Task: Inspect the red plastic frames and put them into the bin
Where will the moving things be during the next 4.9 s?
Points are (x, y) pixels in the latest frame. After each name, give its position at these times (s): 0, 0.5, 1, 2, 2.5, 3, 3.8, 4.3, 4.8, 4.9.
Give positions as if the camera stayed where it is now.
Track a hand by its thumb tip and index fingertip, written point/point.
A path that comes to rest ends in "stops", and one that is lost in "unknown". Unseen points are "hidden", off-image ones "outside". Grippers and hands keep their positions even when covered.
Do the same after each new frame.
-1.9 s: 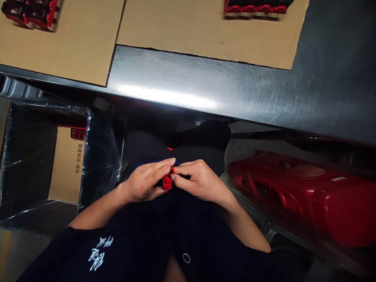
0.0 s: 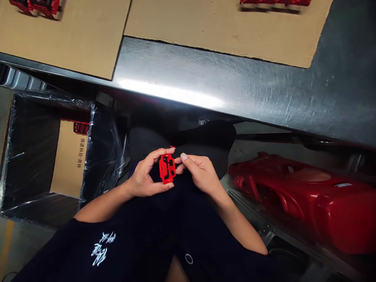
red and black plastic frame: (167, 168) (165, 165) (162, 164) (161, 162) (160, 161) (131, 152) (73, 131) (69, 128) stops
red and black plastic frame: (300, 3) (300, 3) (300, 3) (300, 3) (300, 3) (300, 3) (300, 3) (300, 3) outside (283, 46)
red and black plastic frame: (282, 2) (282, 2) (282, 2) (282, 2) (282, 2) (282, 2) (282, 2) (282, 2) outside (271, 43)
left hand: (172, 187)/(166, 150) (172, 185)/(165, 147) (169, 185)/(164, 149) (169, 182)/(158, 146) (156, 175)/(156, 151) (124, 156)/(125, 146) (74, 127)/(72, 128) (59, 124)/(63, 124) (107, 144)/(105, 134) (132, 147)/(131, 133)
right hand: (180, 153)/(173, 165) (173, 167)/(171, 182) (170, 172)/(164, 175) (166, 175)/(168, 168) (169, 169)/(170, 161) (153, 163)/(152, 151) (158, 151)/(161, 149) (262, 40)/(260, 38) (297, 9)/(295, 9) (259, 61)/(258, 60)

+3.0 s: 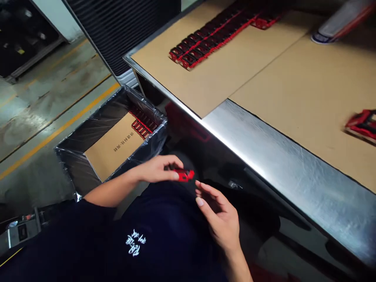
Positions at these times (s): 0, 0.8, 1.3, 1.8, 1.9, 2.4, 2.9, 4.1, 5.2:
red and black plastic frame: (184, 174) (133, 121) (135, 119) stops
red and black plastic frame: outside outside outside outside outside (216, 202) (210, 211) (213, 213) (208, 209)
red and black plastic frame: outside outside outside outside outside (207, 196) (199, 203) (195, 203) (195, 205)
left hand: (176, 173)/(177, 164) (135, 120)/(132, 119) (136, 115)/(136, 116) (166, 154)/(168, 144) (188, 171)/(189, 159) (225, 197)/(223, 190) (219, 203)/(220, 199) (207, 218)/(220, 206) (206, 229)/(224, 194)
right hand: (198, 197)/(199, 186) (204, 189)/(203, 187) outside outside (373, 188)/(369, 184) (213, 217)/(249, 204) (203, 220)/(228, 198) (235, 231)/(225, 222) (208, 220)/(204, 220)

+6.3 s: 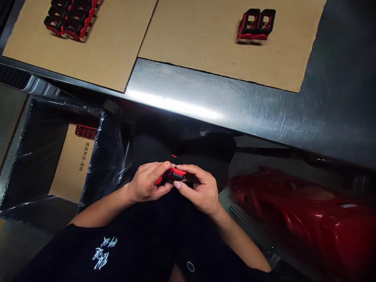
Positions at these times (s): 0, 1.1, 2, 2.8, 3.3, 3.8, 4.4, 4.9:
red and black plastic frame: (177, 175) (176, 182) (169, 177) (171, 184) (172, 185) stops
red and black plastic frame: (161, 179) (163, 184) (159, 181) (160, 187) (161, 189) stops
left hand: (172, 181)/(171, 162) (179, 201)/(173, 156) (169, 198)/(177, 162) (175, 192)/(172, 173) (176, 193)/(174, 172) (175, 192)/(174, 172) (175, 193)/(176, 174) (176, 196)/(175, 172)
right hand: (174, 182)/(175, 168) (180, 178)/(171, 172) (169, 187)/(163, 185) (174, 179)/(167, 177) (177, 181)/(166, 181) (176, 182)/(168, 186) (178, 184)/(166, 183) (180, 185)/(166, 181)

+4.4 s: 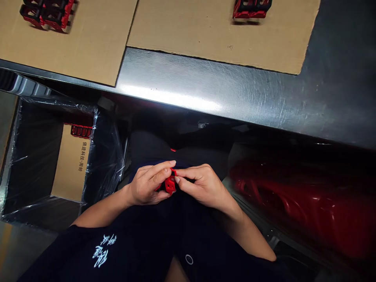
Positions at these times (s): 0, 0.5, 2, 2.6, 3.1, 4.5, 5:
red and black plastic frame: (170, 182) (171, 182) (164, 171) (161, 166) (162, 163) hidden (72, 134)
red and black plastic frame: (160, 186) (159, 186) (154, 176) (154, 171) (149, 165) hidden hidden
left hand: (175, 187)/(173, 169) (175, 190)/(172, 166) (172, 191)/(163, 154) (172, 186)/(161, 150) (153, 169)/(158, 156) unknown
right hand: (177, 178)/(165, 178) (179, 179)/(165, 176) (171, 180)/(161, 174) (162, 184)/(162, 164) (172, 169)/(169, 157) (157, 157)/(158, 152) (160, 158)/(160, 153)

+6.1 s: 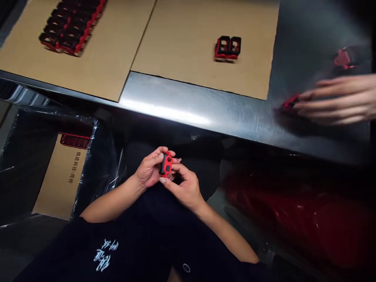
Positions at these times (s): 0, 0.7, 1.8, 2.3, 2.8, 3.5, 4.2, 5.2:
red and black plastic frame: (166, 164) (171, 172) (171, 178) (173, 168) (170, 171) (171, 176) stops
left hand: (166, 154)/(167, 151) (168, 187)/(171, 160) (168, 188)/(178, 164) (168, 181)/(169, 153) (173, 184)/(170, 154) (172, 186)/(166, 158) (171, 184)/(168, 171) (176, 199)/(154, 151)
right hand: (161, 177)/(164, 171) (170, 183)/(169, 176) (180, 179)/(172, 183) (172, 183)/(168, 179) (172, 186)/(166, 183) (175, 181)/(173, 179) (167, 184)/(168, 180) (176, 177)/(169, 177)

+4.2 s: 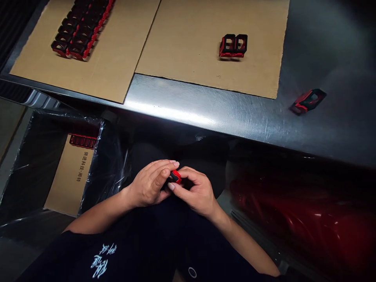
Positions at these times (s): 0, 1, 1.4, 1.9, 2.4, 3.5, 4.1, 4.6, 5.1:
red and black plastic frame: (175, 177) (173, 177) (175, 176) (171, 176) (167, 173) (165, 173) (164, 172) (169, 174) (169, 176)
left hand: (173, 185)/(170, 171) (178, 200)/(156, 151) (178, 193)/(162, 151) (165, 180)/(176, 167) (172, 189)/(164, 161) (172, 190)/(162, 156) (170, 190)/(162, 156) (172, 189)/(166, 158) (173, 193)/(167, 159)
right hand: (169, 184)/(170, 181) (179, 178)/(171, 178) (179, 175)/(173, 171) (171, 183)/(164, 180) (179, 176)/(173, 166) (173, 177)/(165, 173) (169, 179)/(169, 171) (169, 180)/(169, 171) (173, 176)/(166, 177)

